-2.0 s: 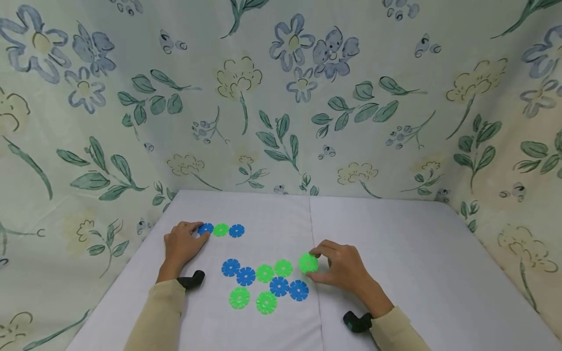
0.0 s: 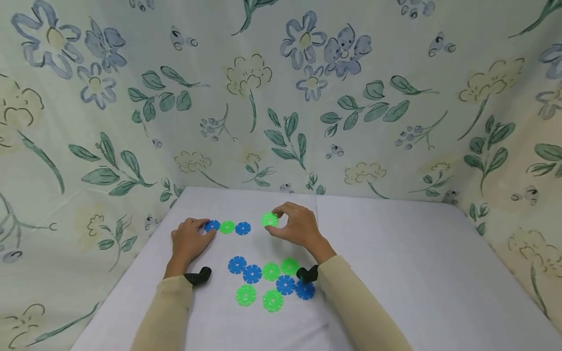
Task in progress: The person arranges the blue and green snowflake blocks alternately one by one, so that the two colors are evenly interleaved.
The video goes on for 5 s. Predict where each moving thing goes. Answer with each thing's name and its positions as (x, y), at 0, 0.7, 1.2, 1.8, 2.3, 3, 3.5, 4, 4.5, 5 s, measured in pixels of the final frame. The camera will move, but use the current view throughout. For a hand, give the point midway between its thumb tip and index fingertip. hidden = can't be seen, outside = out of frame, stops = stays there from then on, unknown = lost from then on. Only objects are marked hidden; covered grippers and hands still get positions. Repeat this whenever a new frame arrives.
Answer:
green snowflake block: (270, 220) (264, 222) (259, 227) stops
right hand: (274, 222) (268, 224) (263, 229) (263, 230) (263, 230) (263, 230) (263, 227) (267, 227) (274, 218) (291, 218)

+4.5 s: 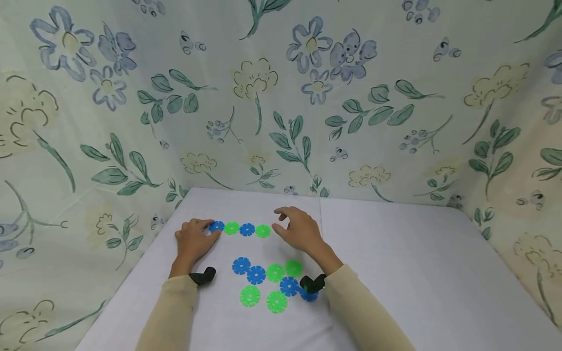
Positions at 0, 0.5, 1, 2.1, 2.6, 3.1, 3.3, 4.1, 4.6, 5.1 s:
right hand: (278, 220) (296, 220) (310, 232) (313, 265) (314, 276) (314, 286) (313, 289) (312, 293) stops

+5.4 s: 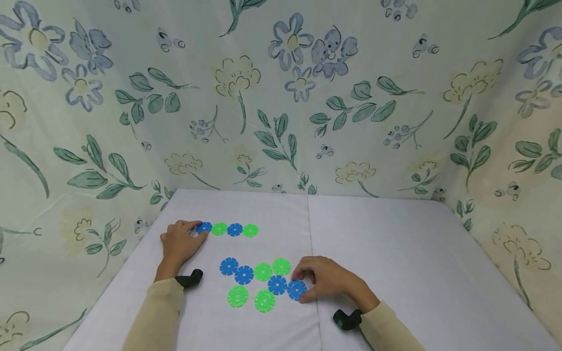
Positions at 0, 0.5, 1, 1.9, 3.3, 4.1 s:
blue snowflake block: (297, 290) (298, 291) (299, 291) (298, 287) (292, 246) (281, 224)
right hand: (301, 292) (301, 293) (302, 294) (302, 290) (295, 249) (285, 226)

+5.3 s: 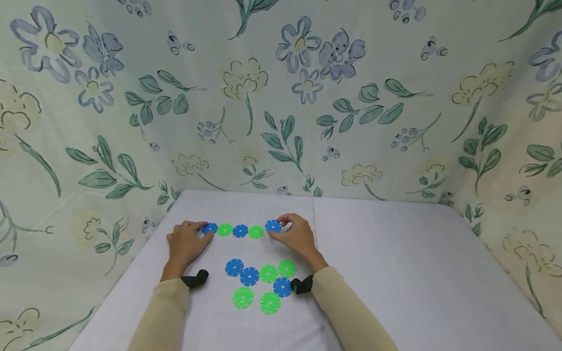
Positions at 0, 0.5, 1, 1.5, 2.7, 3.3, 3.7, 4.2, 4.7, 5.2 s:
right hand: (277, 229) (277, 232) (276, 233) (277, 235) (276, 235) (276, 235) (277, 232) (284, 226) (290, 223) (289, 226)

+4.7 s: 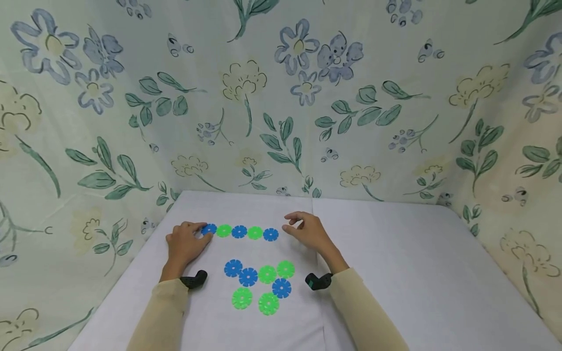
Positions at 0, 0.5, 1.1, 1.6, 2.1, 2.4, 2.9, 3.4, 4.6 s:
right hand: (288, 224) (288, 226) (291, 234) (293, 248) (292, 255) (291, 260) (289, 266) (290, 270) (290, 271)

